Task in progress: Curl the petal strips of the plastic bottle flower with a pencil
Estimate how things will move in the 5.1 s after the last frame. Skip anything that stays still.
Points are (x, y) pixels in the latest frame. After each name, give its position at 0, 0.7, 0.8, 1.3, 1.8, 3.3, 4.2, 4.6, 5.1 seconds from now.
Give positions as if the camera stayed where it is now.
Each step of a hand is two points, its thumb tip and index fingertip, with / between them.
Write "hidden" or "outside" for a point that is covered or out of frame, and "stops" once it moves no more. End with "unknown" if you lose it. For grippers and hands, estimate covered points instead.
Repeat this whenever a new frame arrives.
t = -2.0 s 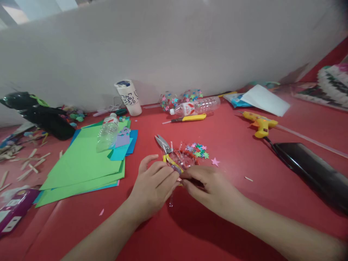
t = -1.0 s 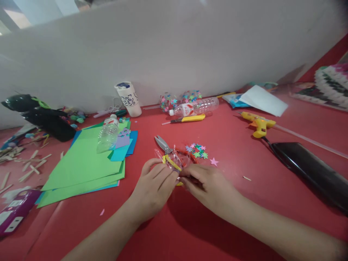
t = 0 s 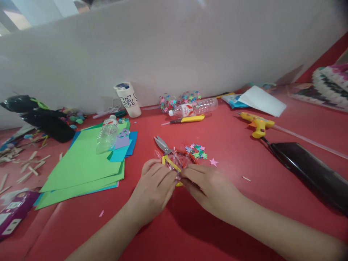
clear plastic bottle flower: (173, 165) (172, 165) (172, 163) (172, 163) (172, 148) (170, 129) (167, 125) (166, 125) (164, 126)
pink pencil: (178, 178) hidden hidden hidden hidden (174, 125) (170, 120) stops
left hand: (175, 181)/(178, 178) (174, 182)/(177, 183) (175, 182)/(177, 183) (175, 178)/(175, 177) (177, 144)/(175, 147) (178, 129)/(176, 126) (176, 120)/(176, 123) (178, 120)/(176, 124) (177, 123)/(174, 126)
right hand: (186, 179)/(187, 187) (180, 178)/(178, 186) (181, 178)/(179, 186) (181, 173)/(183, 182) (183, 142)/(186, 150) (181, 126)/(183, 130) (176, 119)/(182, 131) (176, 119)/(183, 133) (173, 122)/(176, 131)

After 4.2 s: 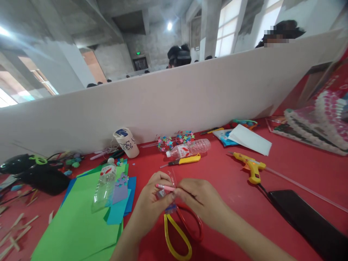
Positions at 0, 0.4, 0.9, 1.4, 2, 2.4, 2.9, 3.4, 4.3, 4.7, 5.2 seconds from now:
clear plastic bottle flower: (167, 196) (166, 197) (165, 201) (167, 201) (167, 197) (173, 186) (172, 189) (170, 186) (169, 188) (170, 187) (169, 195)
pink pencil: (170, 188) (170, 189) (170, 193) (174, 192) (172, 186) (183, 178) (184, 181) (197, 160) (193, 166) (198, 175) (198, 187)
left hand: (176, 192)/(176, 194) (178, 193)/(176, 195) (177, 198)/(174, 199) (177, 196)/(175, 198) (174, 192)/(175, 189) (169, 183)/(170, 177) (168, 181)/(170, 173) (164, 182)/(169, 172) (166, 185)/(170, 181) (166, 186)/(169, 182) (166, 194)/(168, 192)
right hand: (175, 189)/(183, 202) (176, 190)/(183, 204) (173, 196)/(177, 206) (174, 196)/(183, 203) (175, 188)/(183, 202) (183, 180)/(192, 193) (187, 189)/(186, 190) (201, 169)/(196, 171) (197, 175)/(193, 177) (193, 185)/(188, 184) (193, 194)/(191, 200)

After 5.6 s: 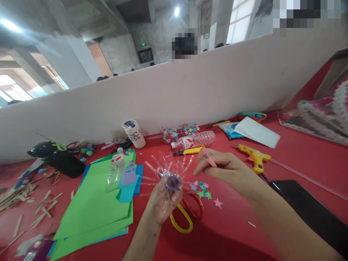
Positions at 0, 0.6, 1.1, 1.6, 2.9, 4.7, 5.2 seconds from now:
clear plastic bottle flower: (172, 181) (180, 171) (177, 169) (178, 170) (178, 171) (178, 167) (179, 166)
pink pencil: (210, 159) (226, 179) (207, 173) (191, 181) (199, 174) (197, 173) (188, 179)
left hand: (172, 175)/(179, 181) (181, 166)/(183, 172) (171, 163)/(177, 170) (183, 169)/(181, 168) (180, 167)/(180, 168) (174, 164)/(174, 162) (181, 168)/(180, 162)
right hand: (204, 171)/(197, 176) (208, 180)/(193, 180) (197, 178)/(183, 173) (192, 183)/(185, 184) (192, 176)/(184, 174) (198, 178)/(190, 179) (192, 179)/(189, 180)

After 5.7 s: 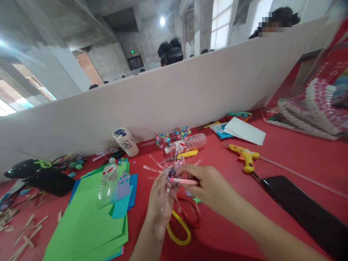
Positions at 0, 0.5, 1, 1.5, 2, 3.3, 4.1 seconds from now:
pink pencil: (186, 181) (199, 193) (185, 184) (183, 188) (182, 191) (203, 169) (202, 171)
right hand: (189, 184)/(179, 180) (196, 188)/(180, 189) (189, 186)/(179, 183) (183, 188)/(177, 185) (185, 189)/(178, 188) (189, 172)/(191, 182) (190, 173)/(201, 182)

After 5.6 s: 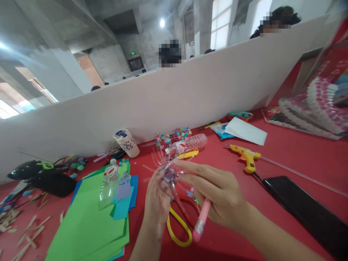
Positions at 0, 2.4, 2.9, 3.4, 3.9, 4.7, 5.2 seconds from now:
pink pencil: (203, 215) (187, 209) (187, 209) (189, 208) (192, 208) (203, 227) (185, 214)
right hand: (196, 186)/(178, 182) (181, 182)/(174, 172) (182, 181)/(175, 179) (182, 183)/(174, 168) (185, 182)/(176, 169) (191, 191)/(176, 187) (184, 192)/(175, 191)

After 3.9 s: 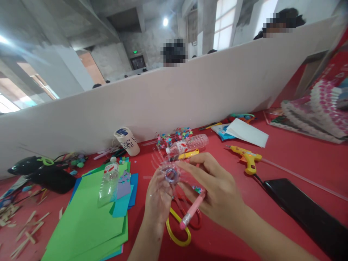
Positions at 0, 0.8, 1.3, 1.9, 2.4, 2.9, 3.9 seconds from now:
pink pencil: (194, 208) (204, 227) (186, 213) (198, 197) (196, 216) (200, 209) (204, 225)
right hand: (186, 181)/(178, 168) (192, 191)/(178, 186) (185, 191)/(176, 190) (182, 184)/(178, 184) (184, 190)/(177, 190) (185, 183)/(182, 190) (193, 183)/(184, 181)

